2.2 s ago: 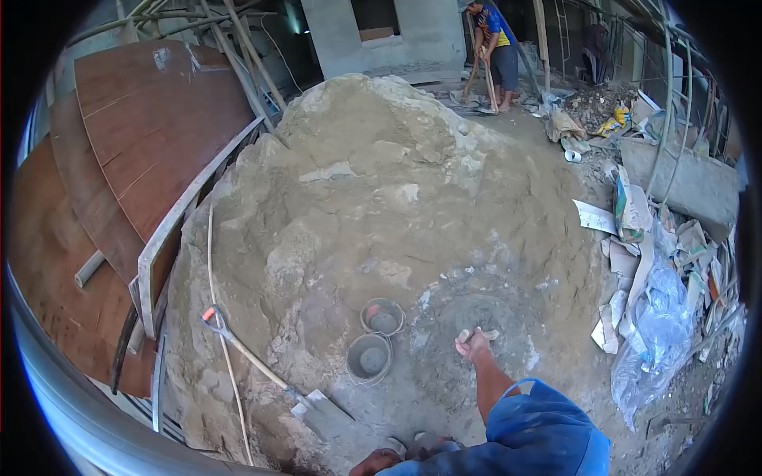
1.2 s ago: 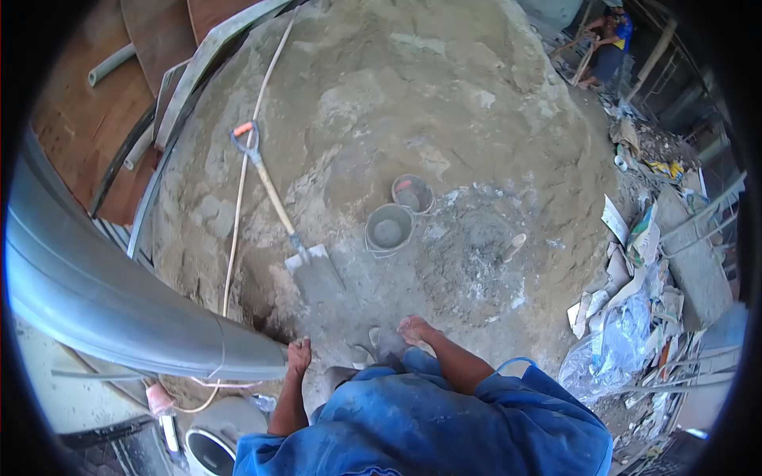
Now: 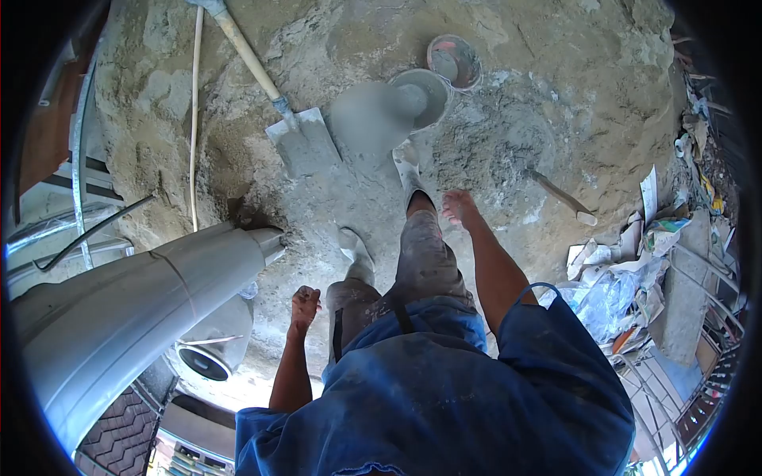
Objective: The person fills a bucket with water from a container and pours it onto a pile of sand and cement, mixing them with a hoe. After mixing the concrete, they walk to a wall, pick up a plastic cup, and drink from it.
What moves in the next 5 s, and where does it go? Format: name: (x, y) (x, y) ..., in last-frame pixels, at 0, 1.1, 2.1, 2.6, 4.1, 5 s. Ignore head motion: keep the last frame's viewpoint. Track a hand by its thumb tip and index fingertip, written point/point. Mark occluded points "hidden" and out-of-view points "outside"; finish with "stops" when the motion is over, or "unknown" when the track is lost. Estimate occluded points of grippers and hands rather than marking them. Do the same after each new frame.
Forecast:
cement-stained orange bucket: (454, 62) (458, 49) (317, 221) (263, 382) (209, 352) (213, 359)
left hand: (319, 290)/(317, 296) (377, 218)/(378, 226) (341, 373)/(348, 373) (366, 384)/(371, 382) (276, 394)/(281, 394) (245, 388)/(247, 382)
right hand: (443, 196)/(442, 198) (476, 64)/(476, 63) (346, 200)/(342, 198) (246, 373)/(245, 375) (198, 352)/(199, 348) (204, 358)/(204, 352)

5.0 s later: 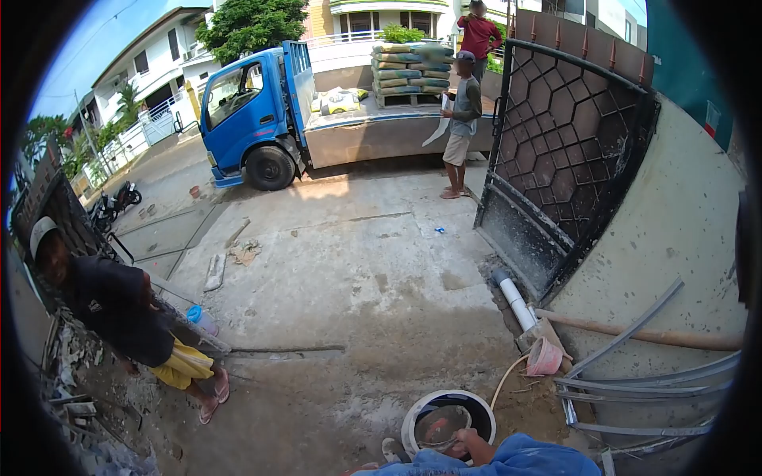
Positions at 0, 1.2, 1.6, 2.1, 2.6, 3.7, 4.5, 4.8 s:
left hand: (386, 466)/(386, 470) (339, 439)/(339, 440) (327, 459)/(326, 463) (356, 446)/(349, 450) (417, 413)/(411, 414) (402, 424)/(398, 421) (363, 445)/(361, 443) (351, 446)/(351, 448)
right hand: (454, 437)/(456, 440) (458, 444)/(459, 443) (454, 449)/(458, 445) (450, 447)/(453, 445) (450, 444)/(452, 439) (436, 436)/(440, 435) (461, 425)/(456, 428) (466, 419)/(462, 428)

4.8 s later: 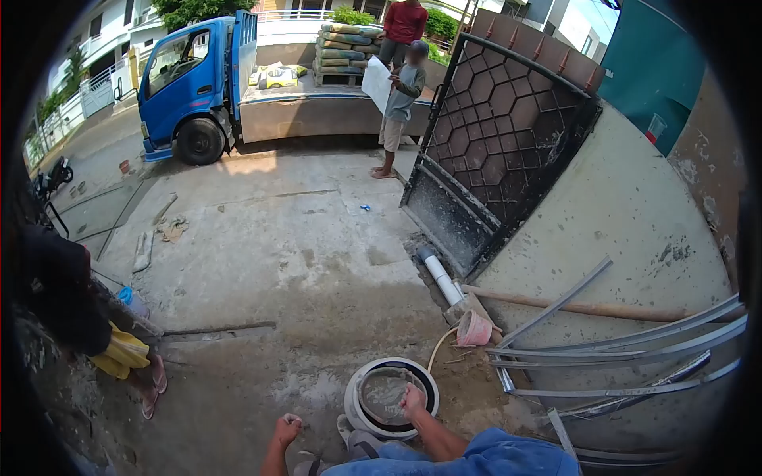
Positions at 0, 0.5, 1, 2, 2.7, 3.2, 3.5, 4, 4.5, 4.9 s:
cement-stained orange bucket: (391, 396) (384, 405) (325, 404) outside hidden outside outside hidden outside outside
right hand: (409, 384)/(407, 393) (405, 377)/(403, 388) (325, 383)/(327, 394) outside unknown

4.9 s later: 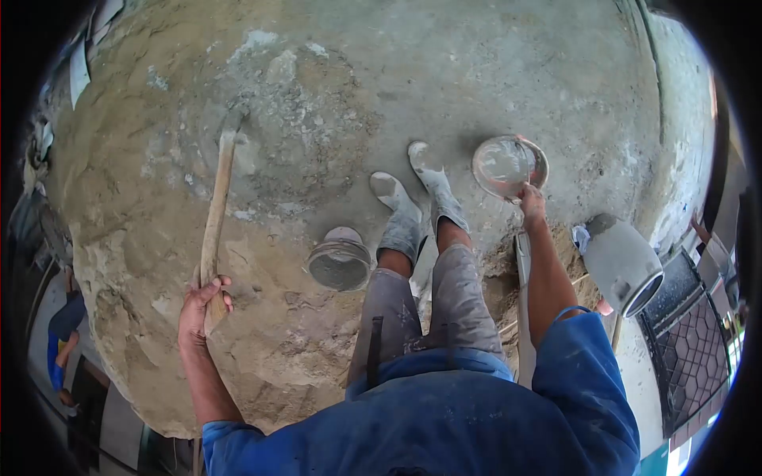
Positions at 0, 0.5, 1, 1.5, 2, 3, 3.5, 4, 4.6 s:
cement-stained orange bucket: (510, 168) (524, 181) (512, 176) stops
wooden-handled hoe: (218, 208) (256, 216) (268, 235) (320, 201) (270, 157) (242, 201) (268, 182) (234, 200) (202, 194)
left hand: (215, 279)/(210, 262) (278, 287)/(273, 281) (313, 292)/(302, 272) (419, 274)/(410, 267) (331, 247)/(319, 243) (232, 318)/(225, 305) (222, 261)/(222, 249) (284, 309)/(277, 304) (272, 241)/(267, 243)
right hand: (521, 184)/(517, 192) (531, 201)/(531, 198) (486, 211)/(487, 208) (304, 214)/(317, 198) (238, 155)/(243, 155) (236, 202)/(237, 205) (289, 135)/(291, 135) (220, 226)/(222, 227) (181, 209)/(185, 209)

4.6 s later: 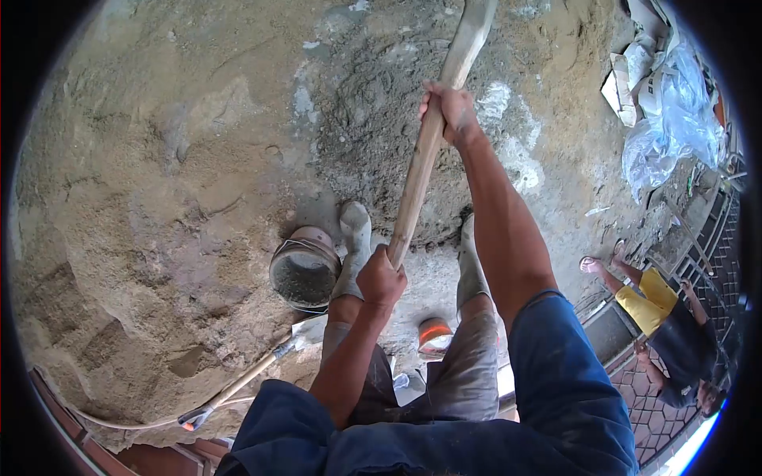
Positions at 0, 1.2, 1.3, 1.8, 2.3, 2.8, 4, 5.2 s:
wooden-handled hoe: (437, 119) (427, 186) (391, 186) (491, 131) (500, 183) (502, 209) (420, 240) (429, 270)
left hand: (399, 263)/(388, 253) (513, 340)/(502, 333) (502, 294)/(493, 291) (556, 276)/(544, 262) (505, 346)/(498, 335) (489, 366)/(487, 354) (236, 344)/(241, 324) (281, 208)/(303, 200)
right hand: (425, 80)/(428, 94) (435, 231)/(436, 213) (392, 198)/(391, 182) (479, 138)/(481, 133) (496, 220)/(497, 205) (501, 241)/(505, 236) (399, 241)/(399, 243) (442, 255)/(439, 259)

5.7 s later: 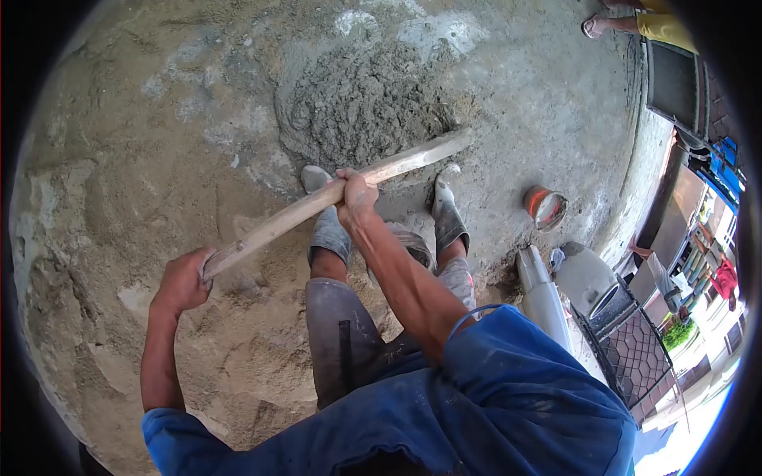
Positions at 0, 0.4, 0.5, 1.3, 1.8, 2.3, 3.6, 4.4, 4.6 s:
wooden-handled hoe: (339, 190) (366, 235) (365, 214) (431, 125) (401, 115) (433, 152) (346, 248) (421, 178) (456, 175)
left hand: (203, 277)/(211, 254) (265, 370)/(260, 355) (297, 362)/(289, 347) (420, 287)/(410, 280) (395, 297)/(381, 286) (419, 319)/(409, 304) (237, 356)/(234, 342) (432, 326)/(421, 318) (418, 321)/(413, 311)
right hand: (342, 170)/(347, 171) (349, 211)/(345, 221) (358, 189)/(355, 197) (416, 117)/(418, 122) (382, 110)/(385, 118) (422, 155)/(424, 157) (339, 230)/(337, 235) (410, 185)/(412, 187) (442, 182)/(443, 185)

